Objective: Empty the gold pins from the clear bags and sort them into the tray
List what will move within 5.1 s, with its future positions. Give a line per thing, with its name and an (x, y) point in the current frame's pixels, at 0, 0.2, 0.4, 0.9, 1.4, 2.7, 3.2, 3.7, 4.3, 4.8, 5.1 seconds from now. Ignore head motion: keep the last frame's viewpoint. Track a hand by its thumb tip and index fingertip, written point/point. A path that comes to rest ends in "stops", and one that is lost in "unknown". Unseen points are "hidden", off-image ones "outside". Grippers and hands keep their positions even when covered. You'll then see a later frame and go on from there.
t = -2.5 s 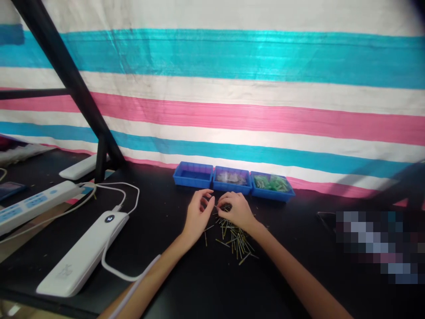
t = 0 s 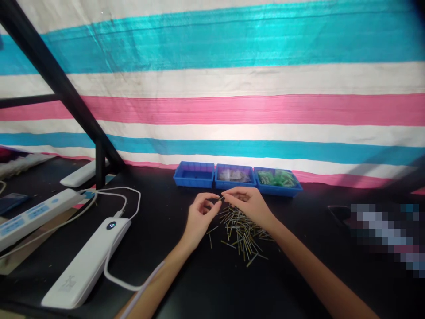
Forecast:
gold pin: (213, 230) (213, 230) (213, 230) (213, 230) (212, 231) (224, 203) (219, 197) hidden hidden hidden hidden
gold pin: (211, 241) (211, 241) (211, 241) (211, 241) (211, 241) (211, 241) (211, 241) (211, 241) (217, 213) (222, 204) (222, 205)
left hand: (220, 203)/(219, 198) (210, 197)/(211, 192) (198, 192)/(201, 188) (192, 190)/(195, 186) (197, 193)/(200, 188) (222, 205)/(223, 205) (202, 192)/(204, 187) (199, 193)/(203, 189) (202, 191)/(205, 188) (222, 205)/(224, 208) (222, 207)/(223, 205)
right hand: (226, 197)/(222, 197) (226, 196)/(222, 195) (222, 199)/(218, 196) (213, 195)/(206, 187) (218, 229)/(217, 232) (229, 204)/(227, 207) (221, 196)/(218, 198) (214, 233)/(205, 232) (225, 216)/(224, 218) (223, 210)/(222, 212) (225, 213)/(222, 214)

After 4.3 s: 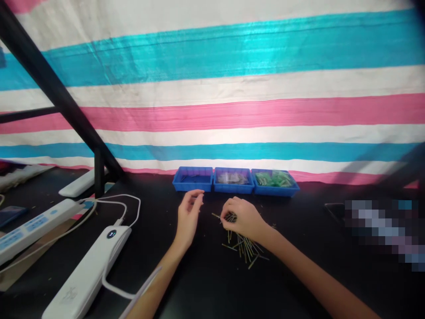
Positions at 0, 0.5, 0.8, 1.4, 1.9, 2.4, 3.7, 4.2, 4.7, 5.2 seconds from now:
gold pin: (216, 216) (222, 206) (222, 207) (221, 201) (208, 200) hidden hidden hidden hidden hidden
gold pin: (229, 247) (229, 247) (229, 247) (229, 247) (229, 247) (231, 248) (238, 226) hidden hidden hidden
left hand: (201, 195)/(204, 192) (221, 208)/(223, 211) (221, 209)/(222, 208) (218, 207)/(217, 200) (204, 200)/(207, 198) (231, 251)/(229, 243) (236, 230)/(234, 228) (224, 222)/(225, 215) (255, 282)/(251, 264) (251, 257)/(254, 253)
right hand: (225, 219)/(224, 221) (222, 212)/(222, 215) (224, 216)/(221, 216) (223, 200)/(221, 200) (213, 204)/(208, 200) (246, 240)/(241, 239) (240, 226)/(238, 227) (217, 187)/(213, 180) (258, 245)/(251, 212) (254, 225)/(251, 221)

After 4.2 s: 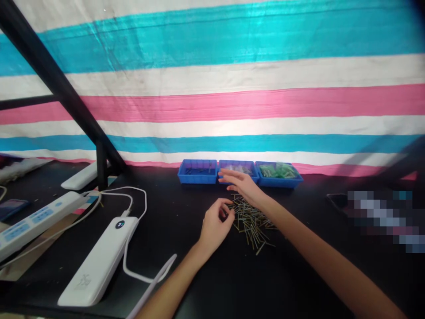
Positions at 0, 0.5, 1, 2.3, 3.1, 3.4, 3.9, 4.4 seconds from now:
gold pin: hidden hidden hidden (252, 222) (252, 219) (252, 216) (250, 207) hidden
left hand: (232, 211)/(233, 205) (264, 266)/(259, 250) (260, 244)/(262, 240) (256, 226)/(258, 226) (251, 220)/(251, 219) (251, 221)/(251, 218) (239, 214)/(243, 211) (242, 227)/(250, 221)
right hand: (224, 178)/(220, 171) (265, 233)/(257, 202) (260, 214)/(257, 211) (254, 229)/(247, 209) (254, 224)/(249, 232) (256, 218)/(252, 219) (254, 210)/(250, 209) (218, 181)/(214, 170)

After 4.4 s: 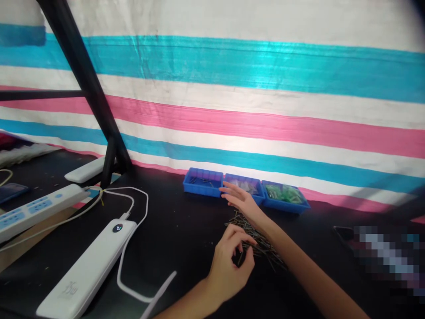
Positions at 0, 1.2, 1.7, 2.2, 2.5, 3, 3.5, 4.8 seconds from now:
gold pin: hidden hidden (263, 233) (258, 249) (254, 247) (254, 246) (259, 245) hidden
left hand: (247, 251)/(257, 246) (247, 239)/(253, 241) (247, 240)/(252, 240) (262, 256)/(261, 255) (257, 249)/(254, 250) (254, 247)/(254, 246) (258, 250)/(255, 250) (245, 236)/(250, 234)
right hand: (226, 196)/(222, 184) (266, 237)/(264, 233) (267, 239)/(263, 233) (261, 250)/(256, 247) (255, 254)/(252, 256) (253, 254)/(251, 262) (262, 243)/(260, 246) (262, 252)/(257, 250)

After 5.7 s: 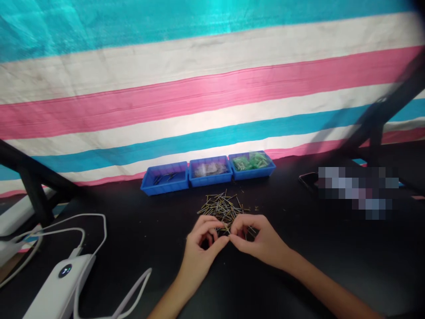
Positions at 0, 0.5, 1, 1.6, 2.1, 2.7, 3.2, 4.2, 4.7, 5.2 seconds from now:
gold pin: (228, 231) (223, 229) (220, 228) (221, 227) (222, 231) (203, 198) hidden hidden hidden hidden
gold pin: hidden hidden hidden hidden hidden hidden hidden (244, 211) (229, 227) (229, 233)
left hand: (226, 235)/(226, 229) (221, 232)/(223, 231) (217, 229)/(219, 230) (219, 231)/(221, 228) (228, 239)/(230, 237) (197, 221)/(208, 223) (195, 221)/(206, 223) (215, 228)/(222, 232) (228, 236)/(231, 233) (228, 237)/(231, 236)
right hand: (231, 237)/(235, 243) (226, 236)/(224, 238) (225, 232)/(222, 234) (228, 224)/(227, 228) (226, 231)/(224, 234) (205, 198)/(203, 197) (217, 197)/(213, 192) (250, 212)/(246, 211) (235, 230)/(232, 228) (232, 239)/(228, 231)

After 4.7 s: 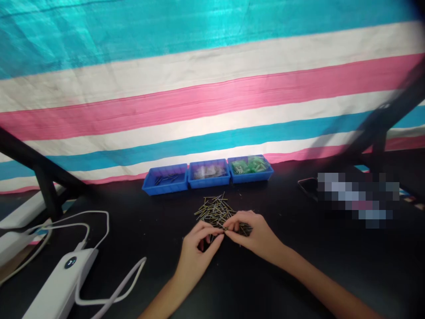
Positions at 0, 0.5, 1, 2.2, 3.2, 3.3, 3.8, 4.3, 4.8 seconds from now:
gold pin: (223, 229) (222, 235) (221, 240) (219, 236) (223, 231) (224, 229) (206, 206) hidden hidden
left hand: (222, 238)/(225, 235) (221, 239)/(224, 238) (224, 243)/(225, 242) (219, 239)/(214, 238) (223, 238)/(224, 238) (221, 236)/(224, 231) (206, 229)/(214, 232) (205, 234)/(215, 244) (210, 234)/(217, 245)
right hand: (228, 233)/(226, 230) (225, 241)/(222, 233) (224, 249)/(217, 237) (222, 244)/(219, 237) (228, 231)/(224, 232) (229, 228)/(226, 229) (207, 208)/(206, 206) (192, 205)/(187, 199) (246, 250)/(233, 207)

